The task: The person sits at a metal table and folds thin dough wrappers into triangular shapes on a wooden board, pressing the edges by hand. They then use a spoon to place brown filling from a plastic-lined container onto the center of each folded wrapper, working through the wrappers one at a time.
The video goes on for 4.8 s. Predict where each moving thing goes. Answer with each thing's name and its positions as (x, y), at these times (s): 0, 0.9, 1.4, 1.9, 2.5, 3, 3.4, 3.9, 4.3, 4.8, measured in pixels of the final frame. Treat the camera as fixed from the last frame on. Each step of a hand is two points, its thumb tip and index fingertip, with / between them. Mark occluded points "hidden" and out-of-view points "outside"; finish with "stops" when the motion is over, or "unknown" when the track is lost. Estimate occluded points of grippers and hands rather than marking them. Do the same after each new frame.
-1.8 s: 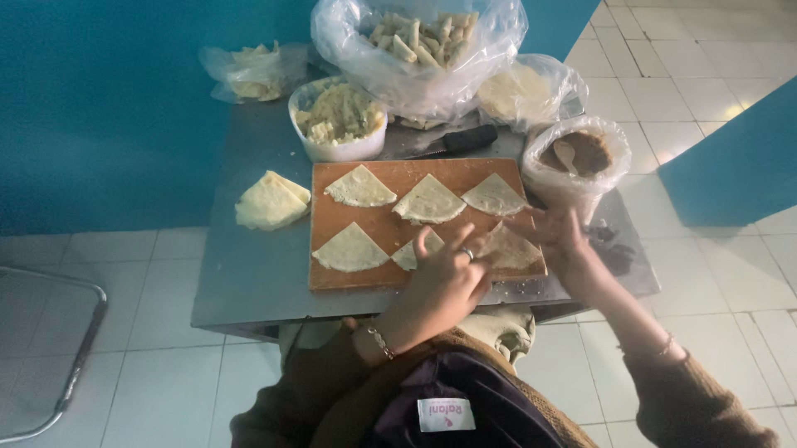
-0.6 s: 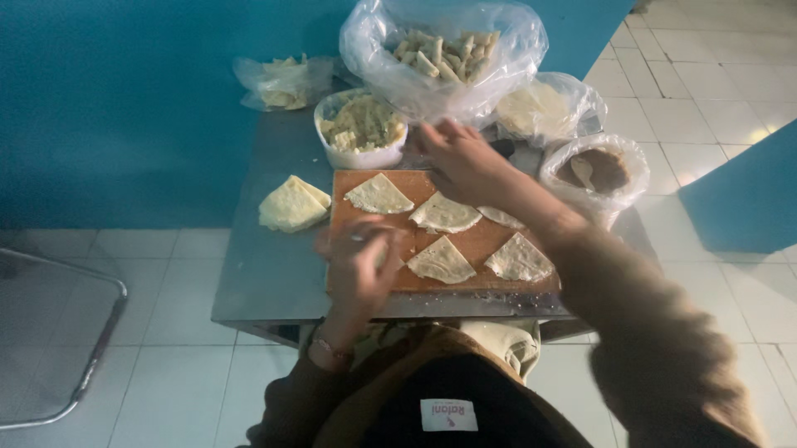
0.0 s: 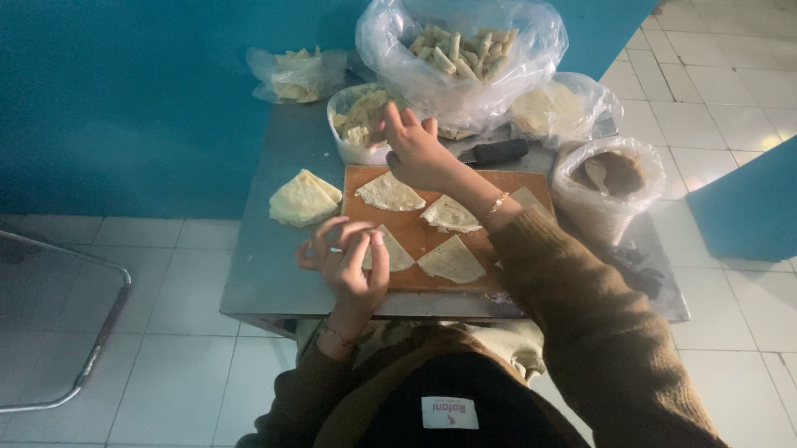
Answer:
left hand: (376, 234)/(379, 241) (512, 298)/(514, 267) (511, 298)/(514, 270) (472, 302)/(477, 283) (442, 296)/(443, 270) (443, 292)/(446, 268) (450, 296)/(455, 265) (450, 293)/(455, 266) (409, 298)/(412, 275) (383, 281)/(382, 262)
right hand: (396, 157)/(378, 121) (554, 300)/(527, 273) (560, 279)/(535, 253) (551, 266)/(535, 234) (489, 284)/(468, 237) (487, 269)/(478, 248) (480, 284)/(453, 250) (484, 268)/(465, 242) (453, 255)/(431, 217) (415, 253)/(389, 225)

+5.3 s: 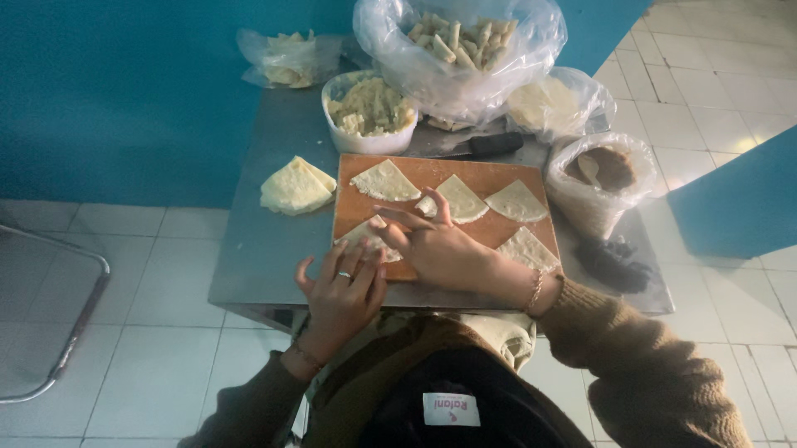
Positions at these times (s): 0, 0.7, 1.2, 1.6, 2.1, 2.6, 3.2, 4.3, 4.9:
left hand: (379, 270)/(377, 251) (366, 274)/(356, 250) (355, 274)/(356, 245) (325, 285)/(313, 282) (317, 296)/(297, 286) (322, 292)/(307, 283) (324, 294)/(306, 285) (326, 298)/(308, 289) (328, 301)/(310, 290)
right hand: (406, 252)/(378, 222) (394, 280)/(374, 259) (413, 254)/(396, 235) (369, 280)/(354, 262) (375, 298)/(351, 268) (593, 203)/(621, 202) (589, 188)/(608, 186) (618, 180)/(627, 185) (624, 175)/(623, 182)

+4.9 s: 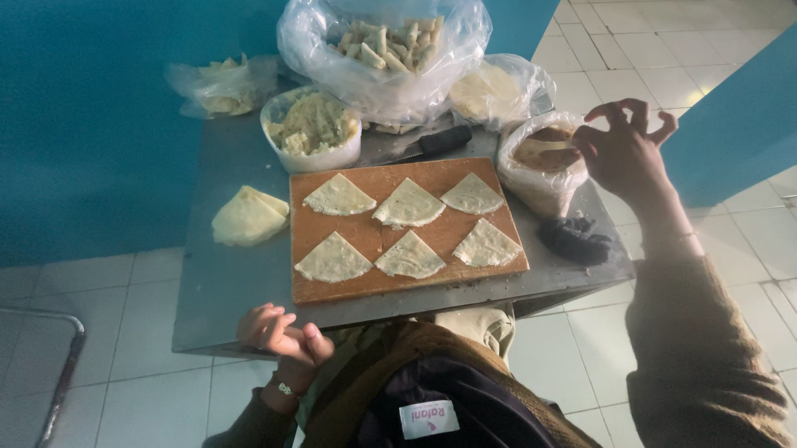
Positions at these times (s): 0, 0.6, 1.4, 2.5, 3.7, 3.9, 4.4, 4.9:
small pale plastic spoon: (555, 146) (568, 156) (491, 210) (441, 241) (471, 232) (512, 233) (519, 238) (519, 235)
left hand: (309, 323)/(288, 315) (311, 322)/(291, 312) (325, 308)/(324, 284) (388, 285)/(413, 255) (390, 286)/(418, 252) (431, 272)/(463, 242) (458, 268)/(486, 246) (463, 268)/(489, 250)
right hand: (578, 149)/(579, 155) (601, 155)/(598, 163) (536, 206)/(527, 198) (481, 235)/(476, 233) (512, 228)/(503, 222) (560, 239)/(556, 236) stops

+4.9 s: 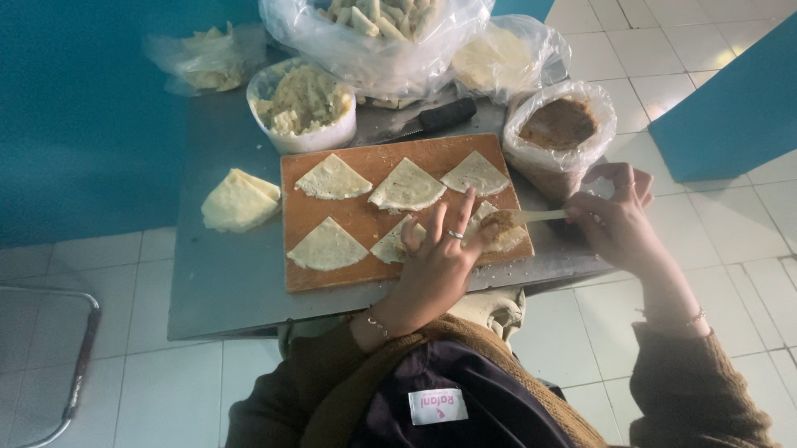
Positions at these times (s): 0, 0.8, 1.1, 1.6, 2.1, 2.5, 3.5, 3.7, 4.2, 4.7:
small pale plastic spoon: (526, 217) (516, 197) (448, 176) (440, 175) (437, 174) (438, 174) (470, 158) (501, 160) (507, 166) (507, 167)
left hand: (466, 249)/(494, 230) (433, 229)/(448, 200) (386, 207)/(402, 180) (373, 205)/(406, 183) (374, 206)/(410, 186) (375, 208)/(410, 187) (391, 199)/(427, 172) (415, 195)/(450, 175) (440, 192)/(466, 168) (440, 193)/(467, 172)
right hand: (572, 214)/(569, 214) (563, 201)/(555, 193) (485, 171)/(487, 166) (475, 170)/(472, 162) (471, 168)/(470, 161) (474, 170)/(471, 165) (509, 158)/(508, 150) (547, 161)/(541, 150) (554, 170)/(551, 168) (562, 174)/(551, 171)

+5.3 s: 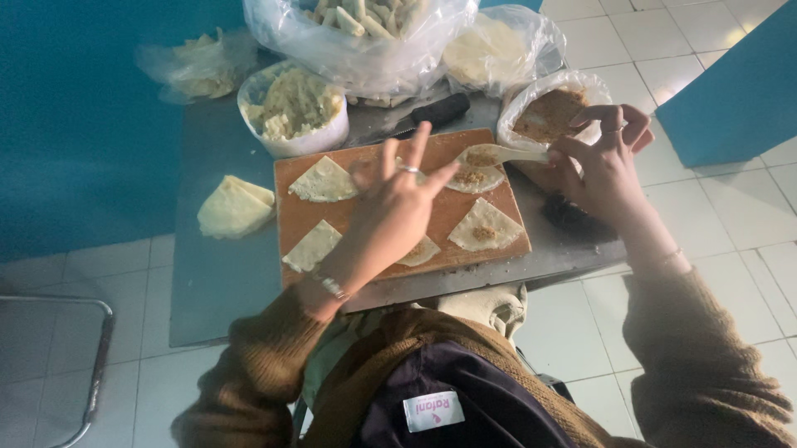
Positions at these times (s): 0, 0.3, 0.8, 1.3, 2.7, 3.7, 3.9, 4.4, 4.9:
small pale plastic spoon: (508, 154) (552, 130) (557, 119) (582, 120) (376, 226) (379, 221) (377, 221) (372, 226) (371, 225)
left hand: (427, 192)/(454, 168) (354, 213)/(366, 186) (267, 198)/(267, 194) (218, 211)/(215, 214) (311, 264)/(334, 233) (308, 265)/(336, 236) (307, 258)/(339, 236) (312, 264)/(346, 240) (310, 267)/(342, 247)
right hand: (559, 159)/(558, 157) (595, 144)/(597, 145) (575, 123)/(577, 119) (627, 127)/(622, 130) (414, 222)/(413, 218) stops

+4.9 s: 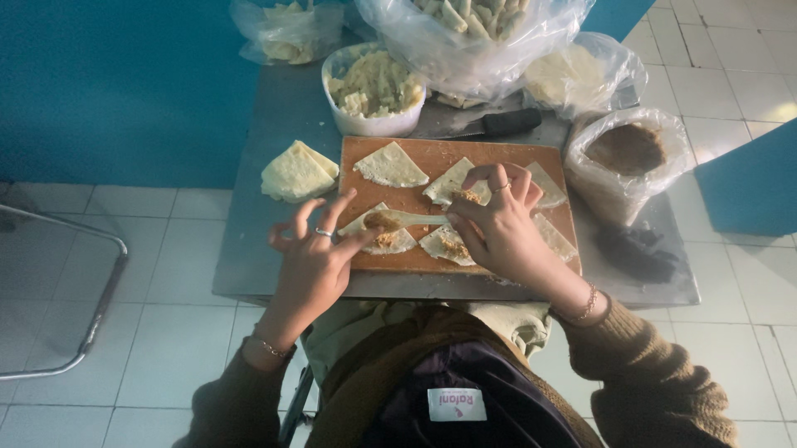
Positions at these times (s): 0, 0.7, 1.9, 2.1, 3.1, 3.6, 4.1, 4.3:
small pale plastic spoon: (412, 219) (431, 179) (417, 166) (417, 166) (430, 157) (627, 149) (615, 153) (615, 153)
left hand: (342, 248)/(378, 235) (348, 222)/(376, 204) (360, 189)/(382, 168) (358, 191)/(384, 170) (354, 188)/(384, 163) (400, 170)/(399, 168) (416, 242)/(401, 231) (423, 245)/(413, 241)
right hand: (454, 223)/(453, 217) (471, 185)/(471, 181) (463, 188)/(450, 180) (465, 188)/(451, 179) (469, 174)/(468, 176) (662, 200)/(656, 200) (634, 177)/(631, 158) (545, 223)/(544, 213)

